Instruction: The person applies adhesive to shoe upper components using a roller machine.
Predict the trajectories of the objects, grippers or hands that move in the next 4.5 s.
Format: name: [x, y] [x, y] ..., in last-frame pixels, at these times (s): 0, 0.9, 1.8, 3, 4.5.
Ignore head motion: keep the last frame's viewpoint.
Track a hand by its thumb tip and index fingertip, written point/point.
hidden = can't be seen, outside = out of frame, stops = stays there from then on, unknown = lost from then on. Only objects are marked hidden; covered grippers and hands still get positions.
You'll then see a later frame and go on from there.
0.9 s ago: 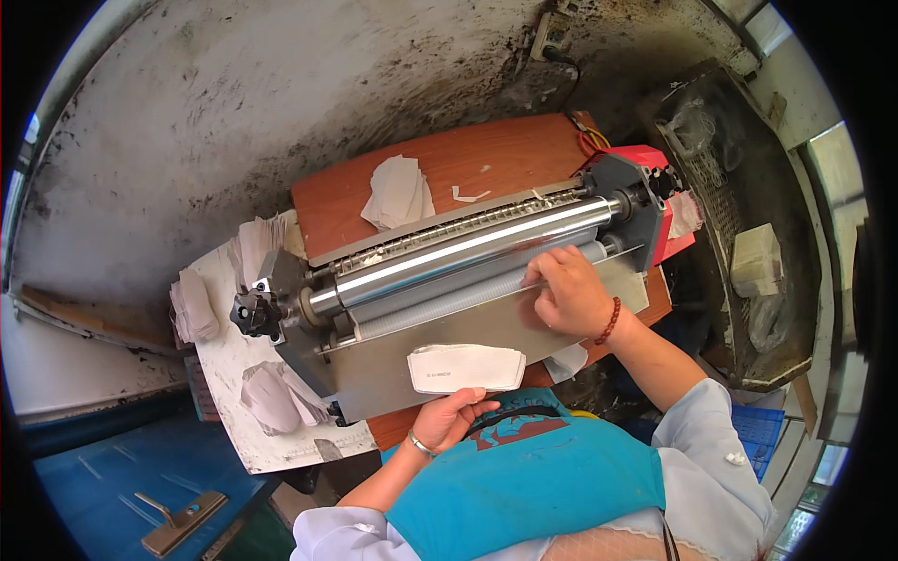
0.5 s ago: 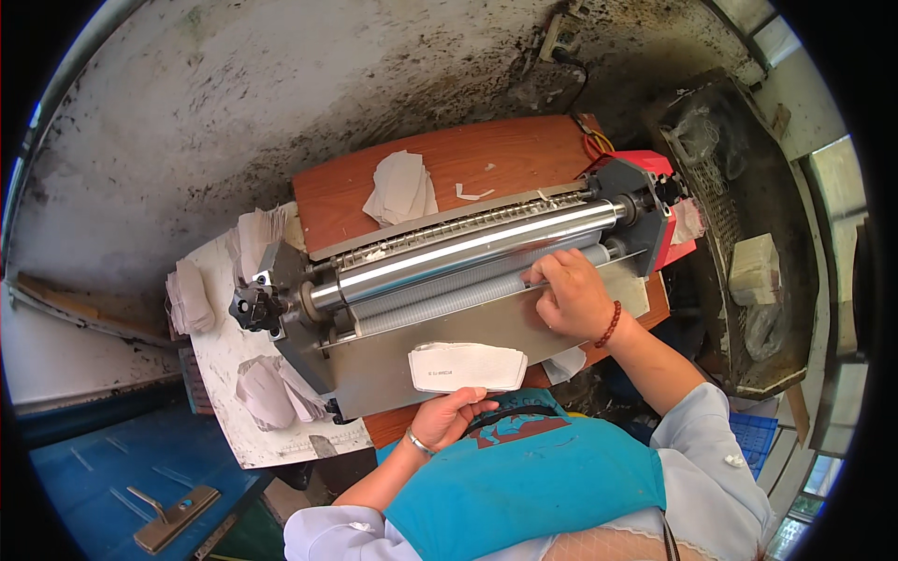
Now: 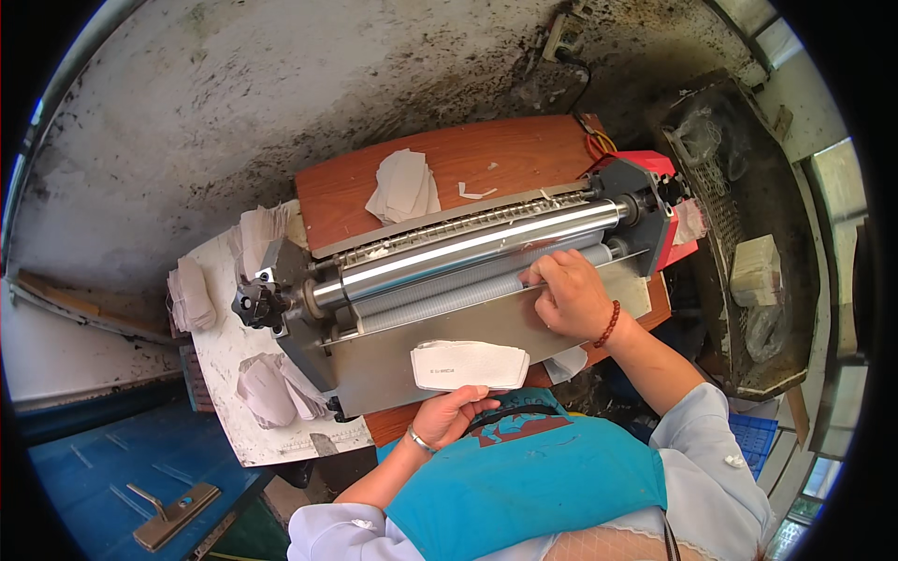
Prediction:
stack of white shoe upper pieces: [470, 365] [470, 364] [471, 362] [468, 362] [456, 336]
right hand: [553, 291]/[541, 280] [563, 286]/[555, 275] [511, 199]/[517, 208] [537, 179]/[535, 195] [547, 328]/[547, 320]

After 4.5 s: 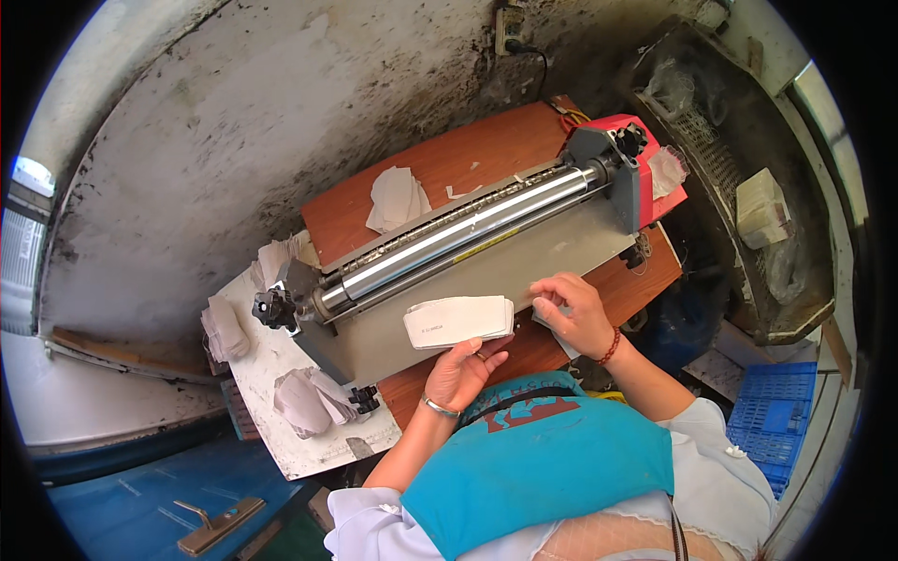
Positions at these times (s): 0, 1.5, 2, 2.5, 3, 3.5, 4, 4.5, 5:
white shoe upper piece: hidden [507, 254] [401, 159] [395, 185] hidden hidden hidden hidden hidden
white shoe upper piece: hidden hidden hidden [460, 312] [500, 296] [446, 218] [373, 167] [399, 178] hidden
white shoe upper piece: hidden hidden hidden hidden hidden hidden [463, 307] [502, 267] [435, 186]
left hand: [477, 341]/[486, 317] [461, 208]/[450, 223] [384, 160]/[383, 156] [395, 208]/[395, 200] [435, 204]/[435, 203] [434, 213]/[437, 208] [383, 194]/[382, 188] [425, 203]/[422, 200] [414, 186]/[412, 178]
right hand: [540, 299]/[540, 292] [528, 254]/[528, 260] [497, 313]/[497, 302] [503, 314]/[497, 306] [529, 291]/[528, 292] [506, 290]/[509, 276] [498, 312]/[498, 306] [532, 268]/[531, 264] [494, 317]/[494, 303]

